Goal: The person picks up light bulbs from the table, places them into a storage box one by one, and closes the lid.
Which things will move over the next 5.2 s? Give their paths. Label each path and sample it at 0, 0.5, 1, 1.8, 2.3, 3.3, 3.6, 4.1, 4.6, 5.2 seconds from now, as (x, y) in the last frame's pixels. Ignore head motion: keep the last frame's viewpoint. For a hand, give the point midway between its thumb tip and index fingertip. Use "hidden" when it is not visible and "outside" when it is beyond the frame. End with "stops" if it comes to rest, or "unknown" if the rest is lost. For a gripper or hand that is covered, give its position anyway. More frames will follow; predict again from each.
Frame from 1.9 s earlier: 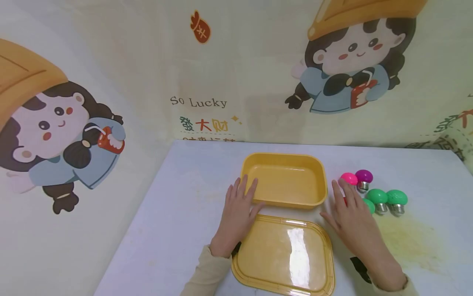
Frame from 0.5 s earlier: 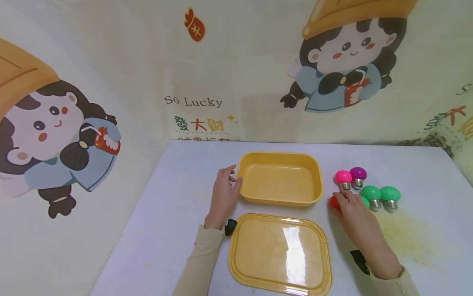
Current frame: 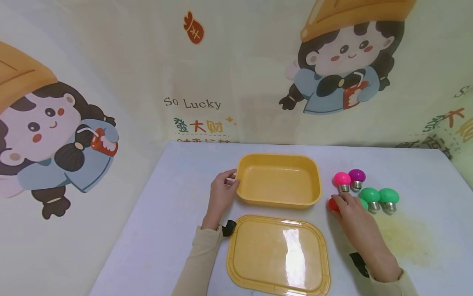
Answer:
red light bulb: (333, 205) (332, 205) (331, 200) (327, 191) (322, 185) (303, 174) (298, 174) (290, 171) (282, 169) (273, 168)
right hand: (335, 208) (333, 208) (333, 203) (330, 195) (323, 188) (304, 178) (299, 176) (292, 174) (283, 172) (273, 171)

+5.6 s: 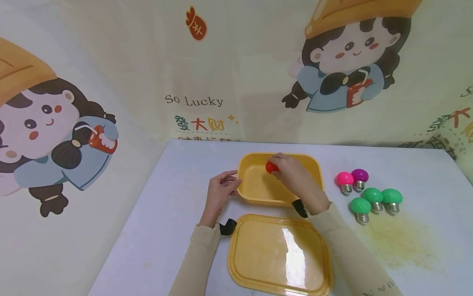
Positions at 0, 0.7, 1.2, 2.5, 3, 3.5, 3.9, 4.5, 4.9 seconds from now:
red light bulb: (271, 168) (264, 168) (261, 169) (254, 173) (254, 173) (258, 173) stops
right hand: (271, 171) (264, 171) (259, 171) (250, 173) (250, 172) (254, 169) (259, 169) (270, 170) (279, 171)

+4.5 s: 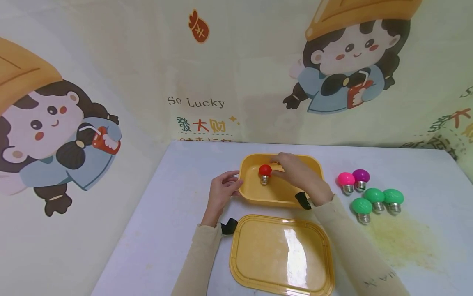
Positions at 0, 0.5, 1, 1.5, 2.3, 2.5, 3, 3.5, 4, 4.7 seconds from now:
right hand: (272, 170) (281, 171) (294, 174) (307, 176) (325, 178) (331, 177) (340, 180) (342, 180) stops

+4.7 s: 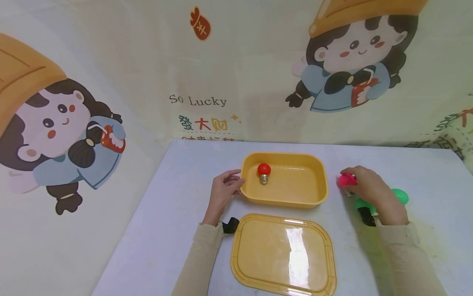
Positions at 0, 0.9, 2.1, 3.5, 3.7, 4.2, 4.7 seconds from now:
pink light bulb: (347, 182) (345, 177) (328, 167) (296, 165) (290, 163) (282, 167) (276, 170)
right hand: (345, 183) (340, 177) (324, 167) (291, 166) (287, 165) (278, 167) (273, 171)

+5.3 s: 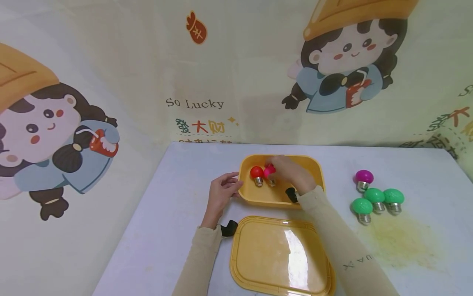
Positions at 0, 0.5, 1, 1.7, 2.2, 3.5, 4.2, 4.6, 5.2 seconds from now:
right hand: (267, 174) (265, 174) (268, 172) (277, 173) (289, 175) (322, 187) (342, 197) (350, 203) (358, 207)

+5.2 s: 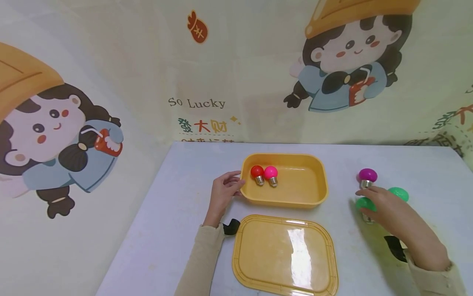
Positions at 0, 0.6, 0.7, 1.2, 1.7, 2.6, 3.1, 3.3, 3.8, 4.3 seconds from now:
green light bulb: (365, 207) (365, 209) (364, 208) (361, 201) (355, 195) (335, 183) (321, 181) (316, 181) (303, 184) (293, 186)
right hand: (361, 207) (361, 210) (361, 209) (357, 202) (351, 196) (333, 184) (318, 183) (313, 183) (301, 187) (290, 189)

